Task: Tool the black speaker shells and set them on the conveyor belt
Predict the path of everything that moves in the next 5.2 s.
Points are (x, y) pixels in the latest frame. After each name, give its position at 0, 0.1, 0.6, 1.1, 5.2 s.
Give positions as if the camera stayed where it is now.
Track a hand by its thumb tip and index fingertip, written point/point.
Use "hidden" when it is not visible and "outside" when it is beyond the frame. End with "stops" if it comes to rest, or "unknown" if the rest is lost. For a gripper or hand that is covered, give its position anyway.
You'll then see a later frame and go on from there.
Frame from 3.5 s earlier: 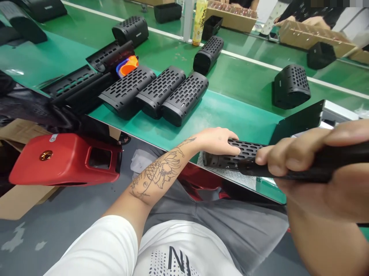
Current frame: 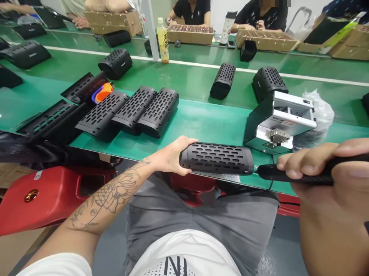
black electric screwdriver: (314, 171) (303, 166) (287, 164) (285, 168) (249, 161)
left hand: (189, 171)/(200, 141) (190, 172)/(201, 142) (189, 172)/(200, 142) (189, 172)/(200, 142) (205, 176)/(200, 141)
right hand: (334, 165)/(331, 156) (317, 159)/(319, 155) (280, 167)/(294, 158) (285, 172)/(297, 161) (260, 168)/(263, 156)

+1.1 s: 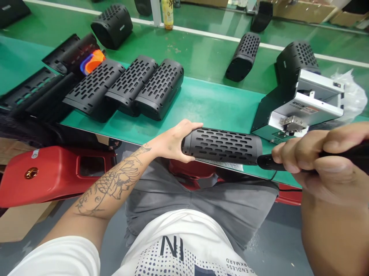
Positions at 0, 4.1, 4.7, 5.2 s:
black electric screwdriver: (316, 159) (270, 150) hidden hidden
black slotted speaker shell: (222, 146) (227, 143) (229, 142) (235, 142)
left hand: (191, 158)/(205, 126) (208, 163)/(206, 125) (208, 161)/(206, 125) (213, 166)/(209, 123)
right hand: (320, 165)/(332, 152) (289, 158)/(289, 144) unknown

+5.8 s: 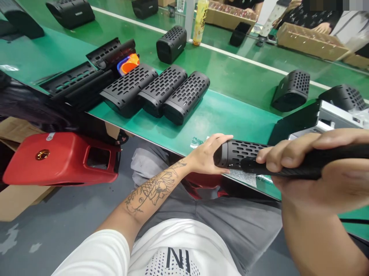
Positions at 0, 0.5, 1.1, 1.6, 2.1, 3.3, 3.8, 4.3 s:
black electric screwdriver: (308, 163) (302, 156) outside outside outside outside (366, 154) (333, 162)
black slotted speaker shell: (248, 156) (244, 156) (239, 157) (250, 161) (242, 154) (245, 155) (246, 156) (243, 156)
left hand: (231, 175)/(234, 137) (233, 177)/(235, 137) (236, 205)/(225, 171) (242, 173)/(263, 149) (244, 171)/(253, 138) (263, 175)/(254, 138) (247, 146)/(233, 142) (249, 146)/(234, 143)
right hand: (357, 162)/(317, 150) (279, 159)/(281, 152) outside outside outside outside unknown

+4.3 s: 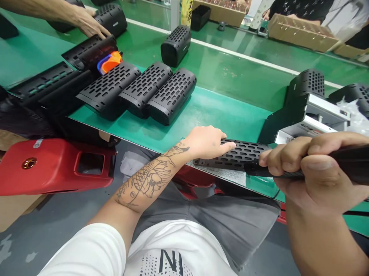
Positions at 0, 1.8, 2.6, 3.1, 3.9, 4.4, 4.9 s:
black electric screwdriver: (311, 165) (278, 172) (276, 159) outside hidden hidden outside
black slotted speaker shell: (232, 156) (224, 156) (218, 153) (241, 156) (281, 61) (281, 76) (281, 76)
black slotted speaker shell: (172, 96) (172, 96) (172, 96) (172, 96) (172, 96) (182, 97) (230, 154)
left hand: (236, 145)/(223, 142) (228, 152)/(228, 140) (228, 153)/(229, 146) (206, 177)/(213, 142) (273, 87)/(255, 73) (188, 114)/(187, 85) (221, 164)/(249, 149)
right hand: (309, 158)/(314, 159) (299, 186)/(285, 157) (235, 173)/(245, 159) outside unknown

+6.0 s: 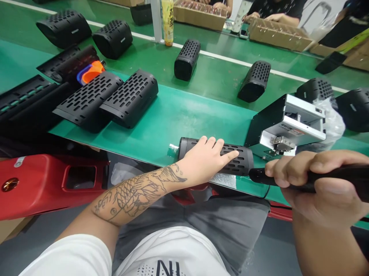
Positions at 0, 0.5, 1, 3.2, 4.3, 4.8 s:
black electric screwdriver: (314, 177) (307, 182) (297, 188) (237, 191) outside outside
black slotted speaker shell: (216, 157) (219, 158) (217, 161) (207, 161) (218, 169) (231, 181)
left hand: (213, 166)/(236, 151) (220, 161)/(224, 141) (218, 154)/(215, 141) (220, 156)/(218, 150) (197, 172)/(201, 153) (215, 188)/(248, 172)

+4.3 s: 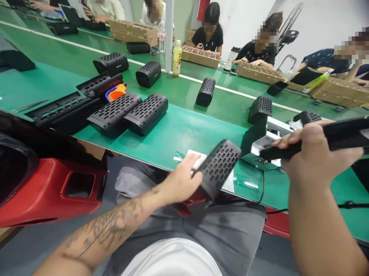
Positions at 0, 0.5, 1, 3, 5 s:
black electric screwdriver: (317, 141) (322, 151) hidden hidden (247, 169)
black slotted speaker shell: (218, 169) (228, 182) (220, 165) (223, 166) (220, 165)
left hand: (200, 173)/(203, 158) (216, 190)/(243, 176) (222, 180)/(230, 150) (222, 162)/(217, 150) (225, 162)/(219, 150)
right hand: (299, 128)/(300, 134) (312, 136)/(316, 143) unknown

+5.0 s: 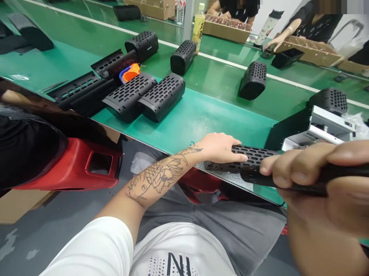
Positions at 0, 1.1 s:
black electric screwdriver: (308, 177) (291, 160)
left hand: (249, 158)/(241, 144) (239, 161)/(241, 152)
right hand: (329, 187)/(322, 163) (249, 166)/(261, 163)

